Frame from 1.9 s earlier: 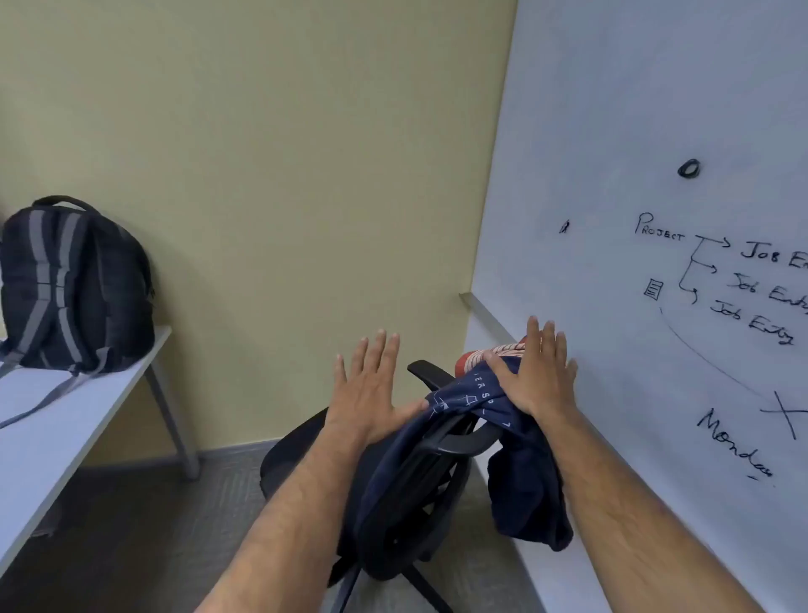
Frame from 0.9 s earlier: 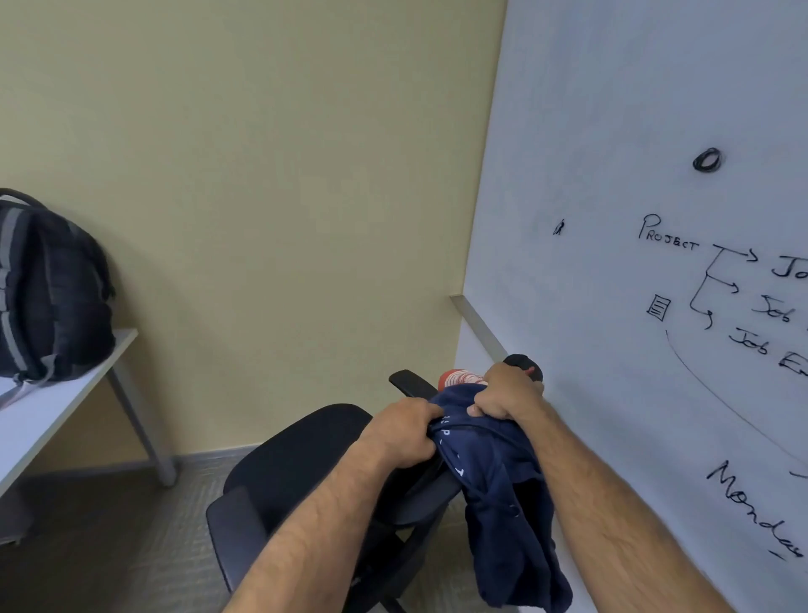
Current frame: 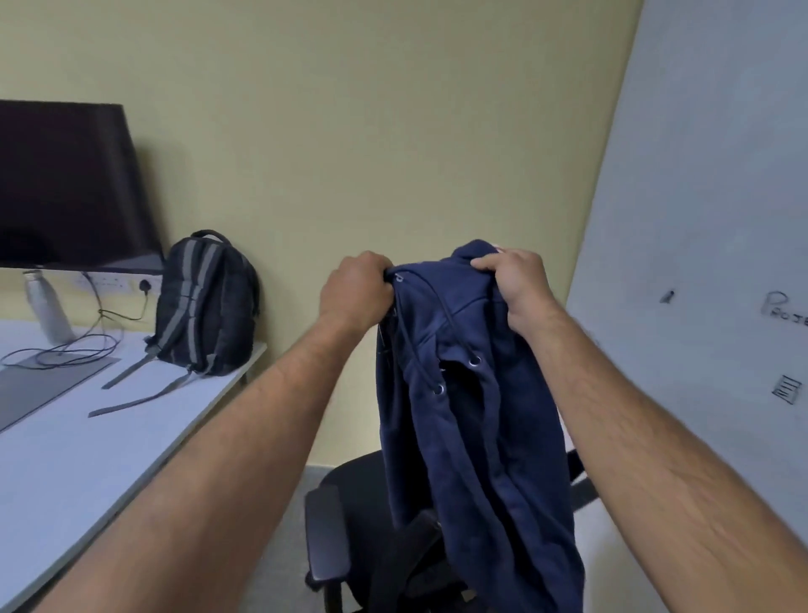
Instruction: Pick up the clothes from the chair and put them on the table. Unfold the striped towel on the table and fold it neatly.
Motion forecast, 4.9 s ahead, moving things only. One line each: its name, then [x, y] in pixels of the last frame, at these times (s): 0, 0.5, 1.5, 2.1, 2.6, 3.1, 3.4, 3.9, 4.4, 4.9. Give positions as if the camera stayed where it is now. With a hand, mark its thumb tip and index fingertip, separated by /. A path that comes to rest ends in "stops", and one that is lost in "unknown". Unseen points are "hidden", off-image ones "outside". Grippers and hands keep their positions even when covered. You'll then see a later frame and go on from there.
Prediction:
navy blue hoodie: [470, 404] [164, 361] outside outside outside outside outside outside stops
left hand: [364, 287]/[384, 289] [75, 250]/[102, 240] outside outside outside outside outside outside outside outside
right hand: [458, 264]/[460, 256] [195, 232]/[209, 220] outside outside outside outside outside outside outside outside

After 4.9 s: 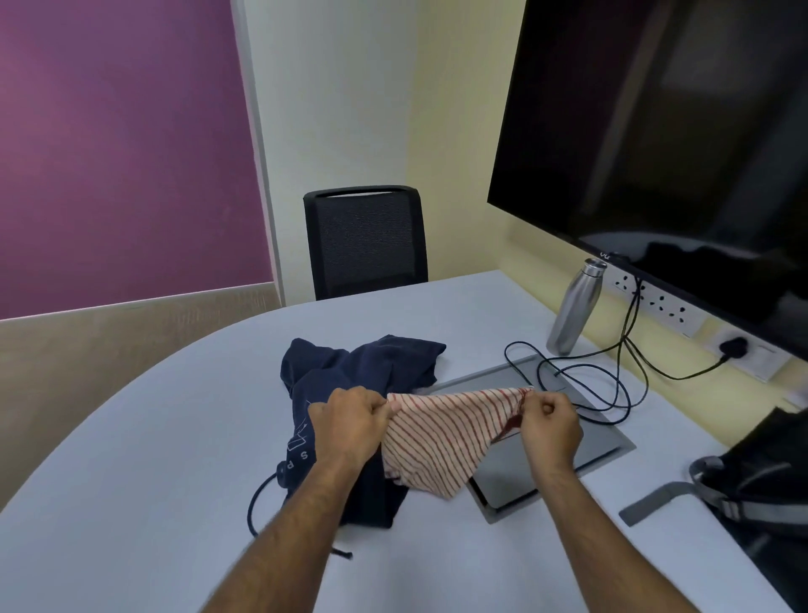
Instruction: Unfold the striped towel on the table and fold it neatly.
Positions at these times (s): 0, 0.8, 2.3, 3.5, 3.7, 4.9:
red and cream striped towel: [444, 436] [476, 597] outside outside outside outside
left hand: [397, 393]/[389, 405] outside outside outside/[370, 564] outside outside
right hand: [535, 396]/[529, 400] outside outside [556, 605]/[560, 556] [560, 610]/[559, 561] [584, 597]/[582, 589]

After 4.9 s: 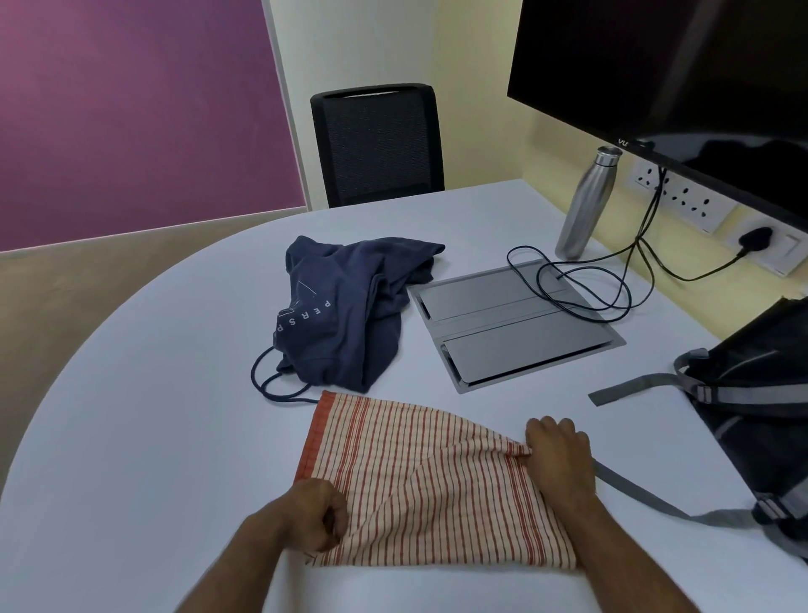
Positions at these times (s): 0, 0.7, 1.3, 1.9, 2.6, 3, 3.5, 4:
red and cream striped towel: [429, 487] [439, 486] [433, 479] [429, 486] [421, 555] [422, 567] [415, 605] [415, 609]
left hand: [331, 535]/[342, 535] [306, 466]/[315, 469] [340, 473]/[342, 448] [291, 491]/[303, 464] outside outside outside outside
right hand: [530, 447]/[531, 442] [509, 455]/[499, 438] [498, 462]/[498, 450] [541, 522]/[528, 507] outside outside outside outside

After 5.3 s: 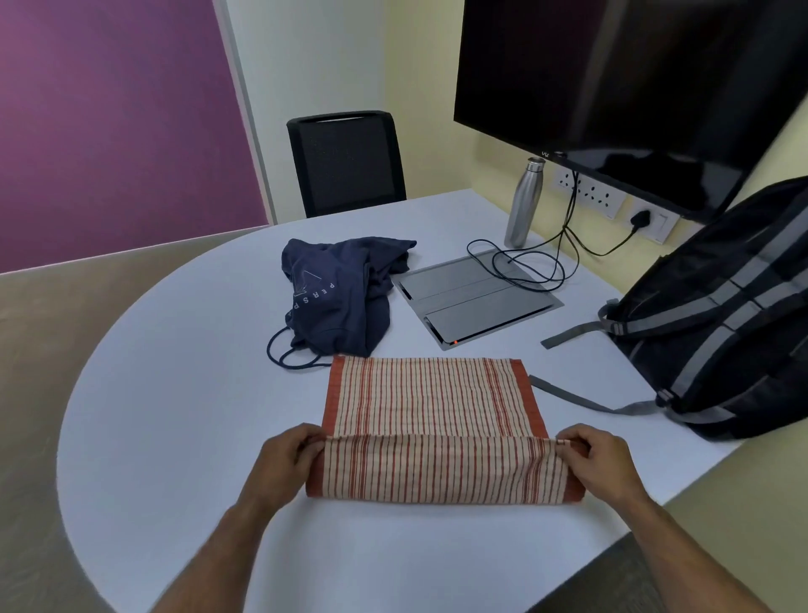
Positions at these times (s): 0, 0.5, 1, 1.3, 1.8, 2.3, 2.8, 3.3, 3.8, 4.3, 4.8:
red and cream striped towel: [438, 436] [443, 403] [436, 396] [435, 399] [432, 396] [432, 415] [430, 415] [430, 422] [431, 416] [424, 398] [401, 396]
left hand: [317, 444]/[330, 438] [334, 362]/[331, 365] [336, 349]/[338, 351] [334, 349]/[335, 353] [386, 404]/[367, 371] [378, 452]/[351, 411] [497, 426]/[509, 413] [535, 455]/[563, 451] [537, 455]/[557, 449] [531, 424]/[524, 427] [405, 424]/[407, 411]
right hand: [558, 450]/[556, 444] [539, 369]/[538, 363] [520, 356]/[516, 352] [516, 356]/[511, 350] [466, 402]/[474, 381] [471, 433]/[478, 401] [516, 368]/[514, 357] [514, 374]/[514, 366] [520, 371]/[520, 368] [483, 340]/[490, 341] [424, 347]/[413, 343]

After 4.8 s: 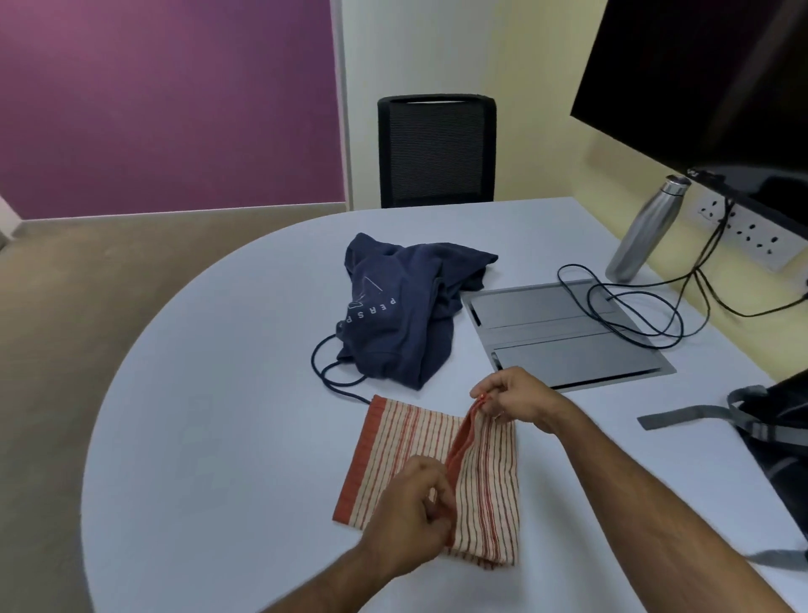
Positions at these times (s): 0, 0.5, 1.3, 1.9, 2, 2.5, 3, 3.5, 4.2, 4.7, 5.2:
red and cream striped towel: [448, 474] [419, 475] [395, 473] [401, 466] [406, 470] [437, 486] [442, 488] [444, 487] [447, 463] [447, 454] [451, 446]
left hand: [447, 518]/[453, 507] [373, 494]/[372, 487] [330, 460]/[331, 464] [380, 483]/[382, 431] [386, 500]/[387, 427] [436, 532]/[394, 447] [395, 559]/[402, 518] [383, 539]/[387, 537] [404, 445]/[402, 444] [400, 432]/[396, 425] [412, 424]/[415, 403]
right hand: [488, 410]/[475, 401] [409, 391]/[403, 391] [381, 383]/[387, 384] [390, 468]/[415, 432] [398, 488]/[431, 437] [447, 509]/[462, 448] [484, 588]/[478, 520] [497, 552]/[489, 540] [488, 454]/[483, 469] [492, 449]/[488, 446] [499, 439]/[498, 442]

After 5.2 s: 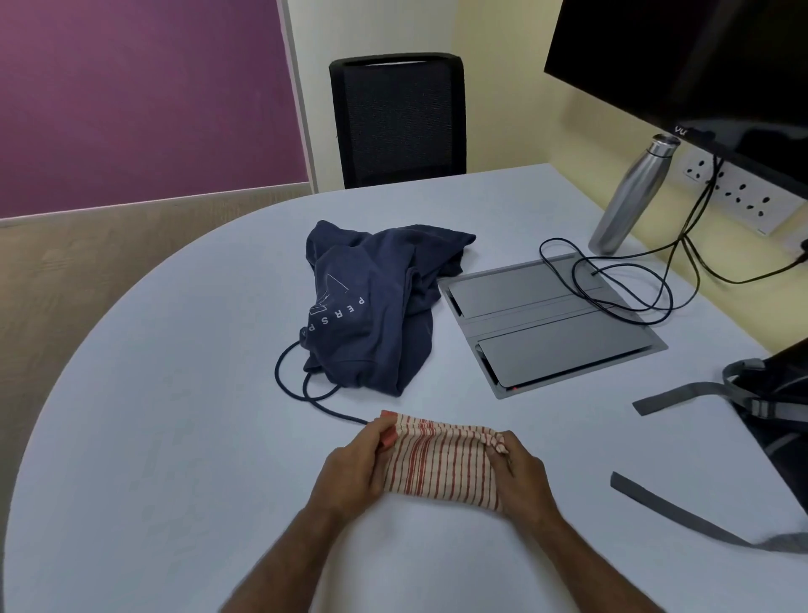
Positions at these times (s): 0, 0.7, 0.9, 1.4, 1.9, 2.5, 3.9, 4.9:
red and cream striped towel: [439, 463] [440, 468] [440, 467] [440, 465] [440, 467] [441, 483] [691, 574] [777, 558]
left hand: [393, 446]/[396, 418] [392, 434]/[388, 404] [388, 429]/[390, 403] [438, 489]/[444, 450] [437, 481]/[417, 435] [398, 460]/[371, 447] [640, 489]/[635, 474] [733, 488]/[717, 454]
right hand: [492, 446]/[490, 450] [493, 452]/[496, 455] [495, 450]/[499, 453] [463, 470]/[461, 442] [446, 484]/[464, 438] [467, 485]/[475, 444] outside outside

